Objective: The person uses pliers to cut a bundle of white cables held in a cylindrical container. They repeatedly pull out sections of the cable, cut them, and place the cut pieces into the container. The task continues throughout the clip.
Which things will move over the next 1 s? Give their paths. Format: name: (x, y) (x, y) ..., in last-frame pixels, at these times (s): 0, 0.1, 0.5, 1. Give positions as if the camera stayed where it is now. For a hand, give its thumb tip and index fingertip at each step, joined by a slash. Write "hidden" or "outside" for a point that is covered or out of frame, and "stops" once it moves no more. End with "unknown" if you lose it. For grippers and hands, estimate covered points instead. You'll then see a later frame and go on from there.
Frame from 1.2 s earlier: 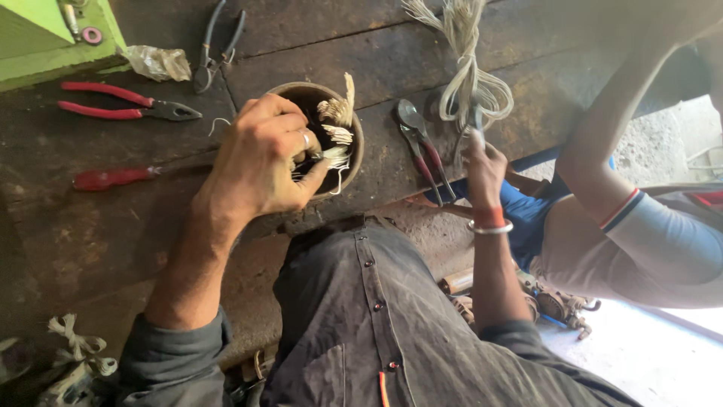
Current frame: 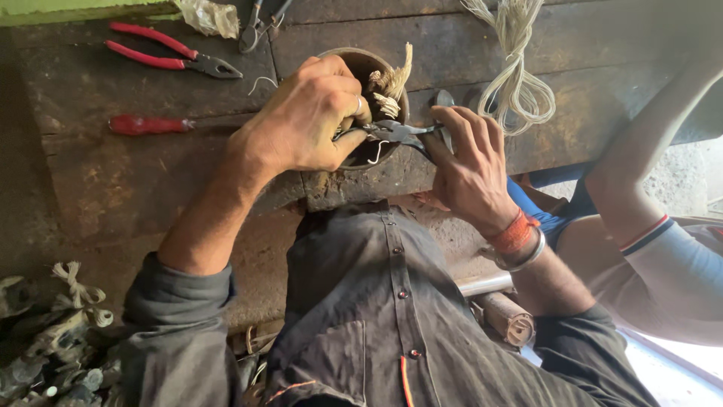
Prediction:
left hand: (364, 138)/(362, 121) (363, 137)/(362, 122) (369, 124)/(364, 108) (351, 127)/(361, 121)
right hand: (436, 168)/(426, 132) (442, 158)/(424, 123) (442, 135)/(425, 100) (435, 165)/(420, 162)

